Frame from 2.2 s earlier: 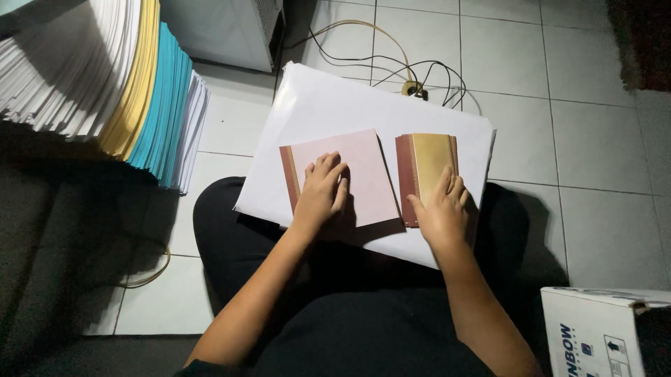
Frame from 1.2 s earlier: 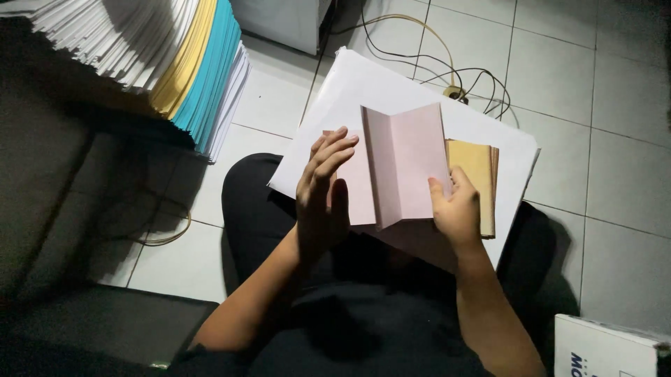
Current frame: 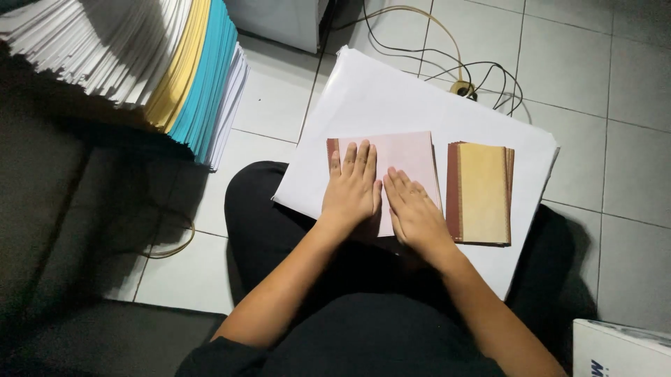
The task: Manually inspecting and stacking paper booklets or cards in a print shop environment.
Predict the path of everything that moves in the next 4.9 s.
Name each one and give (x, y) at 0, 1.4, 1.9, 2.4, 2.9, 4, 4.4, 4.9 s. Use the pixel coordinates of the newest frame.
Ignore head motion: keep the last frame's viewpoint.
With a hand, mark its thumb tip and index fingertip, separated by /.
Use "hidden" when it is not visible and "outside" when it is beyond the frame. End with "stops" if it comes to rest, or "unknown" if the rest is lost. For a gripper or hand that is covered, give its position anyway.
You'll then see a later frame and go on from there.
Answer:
folded yellow and pink card: (479, 194) (489, 198) (509, 197) (397, 201) (388, 194) (385, 184) stops
left hand: (379, 182)/(373, 149) (393, 174)/(394, 140) (388, 187)/(397, 181) (389, 187)/(376, 186) (361, 189)/(345, 188) (374, 162)/(377, 134) (380, 150)/(377, 135) (398, 193)/(400, 164)
right hand: (392, 211)/(385, 179) (462, 211)/(505, 186) (534, 206)/(563, 173) (457, 203)/(473, 166) (388, 208)/(391, 180) (382, 173)/(380, 142) (385, 237)/(387, 196) (398, 207)/(402, 173)

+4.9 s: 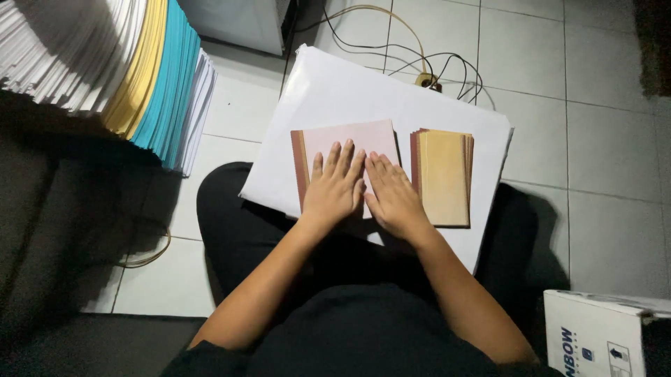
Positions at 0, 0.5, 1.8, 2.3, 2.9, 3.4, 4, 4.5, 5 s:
folded yellow and pink card: (441, 177) (442, 178) (345, 167) (342, 166) (345, 171) stops
folded yellow and pink card: hidden hidden (440, 178) (440, 178) (440, 178) (440, 178) (440, 178) (436, 176) (494, 141)
left hand: (362, 181)/(363, 152) (362, 181)/(363, 151) (341, 188)/(331, 154) (346, 194)/(330, 154) (341, 188)/(332, 154) (364, 182)/(362, 154) (363, 189)/(359, 155) (363, 188)/(360, 155) (349, 180)/(345, 150)
right hand: (365, 195)/(366, 162) (410, 206)/(455, 175) (388, 182)/(386, 179) (383, 186)/(400, 148) (346, 175)/(340, 145) (367, 189)/(374, 156) (388, 193)/(394, 160) (422, 196)/(460, 169) (531, 169)/(532, 170)

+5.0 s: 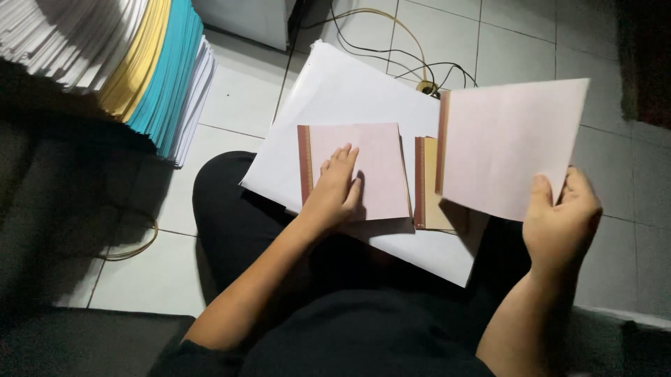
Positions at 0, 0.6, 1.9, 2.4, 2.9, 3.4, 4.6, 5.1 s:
folded yellow and pink card: (508, 150) (357, 174) (352, 172) (349, 172) (356, 172) (356, 172) hidden hidden
folded yellow and pink card: (430, 183) (430, 183) (430, 183) (430, 183) (430, 183) (443, 182) (364, 172) (355, 172)
left hand: (358, 180)/(356, 150) (357, 181)/(358, 155) (353, 175)/(348, 145) (366, 155)/(362, 127) (365, 156)/(365, 126) (365, 155)/(364, 126) (356, 163)/(363, 135) (360, 176)/(353, 146)
right hand: (543, 180)/(543, 180) (397, 180)/(398, 179) (358, 163)/(353, 133) (377, 182)/(389, 153) (426, 199)/(464, 178) (429, 199)/(460, 172) (395, 173)/(396, 174) (386, 177)/(389, 175)

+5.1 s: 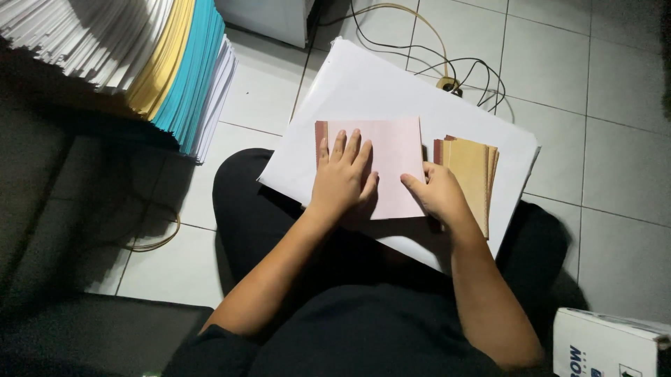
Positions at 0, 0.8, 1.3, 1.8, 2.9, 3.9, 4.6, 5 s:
folded yellow and pink card: (467, 183) (467, 183) (467, 183) (467, 183) (472, 187) (387, 162) (371, 171) (368, 170)
left hand: (376, 174)/(369, 144) (363, 167)/(364, 140) (365, 167)/(362, 137) (381, 172)/(384, 143) (379, 172)/(385, 141) (352, 168)/(356, 174) (324, 174)/(324, 183) (349, 176)/(342, 144)
right hand: (402, 176)/(406, 173) (375, 168)/(372, 140) (380, 155)/(394, 125) (384, 181)/(398, 148) (446, 202)/(499, 168) (401, 196)/(430, 149) (397, 187)/(413, 161) (372, 193)/(371, 159)

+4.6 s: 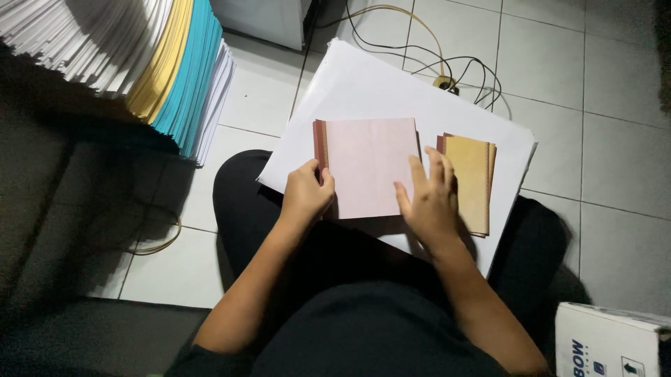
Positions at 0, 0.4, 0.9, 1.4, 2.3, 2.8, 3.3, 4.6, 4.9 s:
folded yellow and pink card: (465, 184) (465, 184) (465, 184) (465, 184) (472, 187) (462, 171) (377, 159) (367, 169) (369, 168)
left hand: (324, 173)/(324, 182) (348, 175)/(341, 142) (365, 167)/(366, 139) (375, 149)/(371, 121) (378, 157)/(374, 125) (419, 185)/(413, 166) (347, 167)/(344, 181) (337, 161)/(332, 129) (366, 134)/(368, 114)
right hand: (397, 184)/(412, 158) (372, 191)/(371, 158) (369, 156)/(370, 123) (386, 161)/(397, 131) (452, 205)/(499, 170) (487, 166)/(501, 150) (403, 186)/(405, 162) (375, 187)/(372, 156) (376, 206)/(370, 175)

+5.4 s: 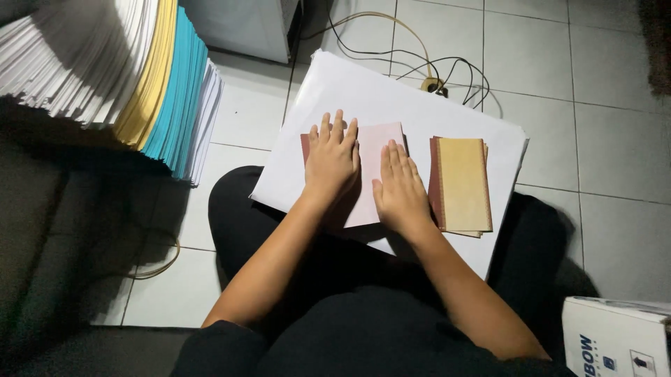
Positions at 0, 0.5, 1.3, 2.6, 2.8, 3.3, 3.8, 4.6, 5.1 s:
folded yellow and pink card: (460, 184) (460, 184) (433, 180) (358, 177) (358, 176) (354, 178) (353, 177) (360, 177) (360, 177)
left hand: (356, 143)/(355, 123) (373, 191)/(373, 159) (387, 197)/(383, 169) (319, 179)/(314, 185) (318, 176)/(298, 151) (350, 169)/(351, 140) (351, 165)/(357, 130) (368, 185)/(369, 150) (367, 183)/(369, 151)
right hand: (375, 182)/(384, 150) (422, 188)/(423, 176) (465, 191)/(478, 164) (366, 202)/(364, 175) (368, 202)/(363, 170) (358, 168)/(356, 137) (369, 191)/(373, 160) (440, 206)/(485, 189) (438, 205)/(488, 175)

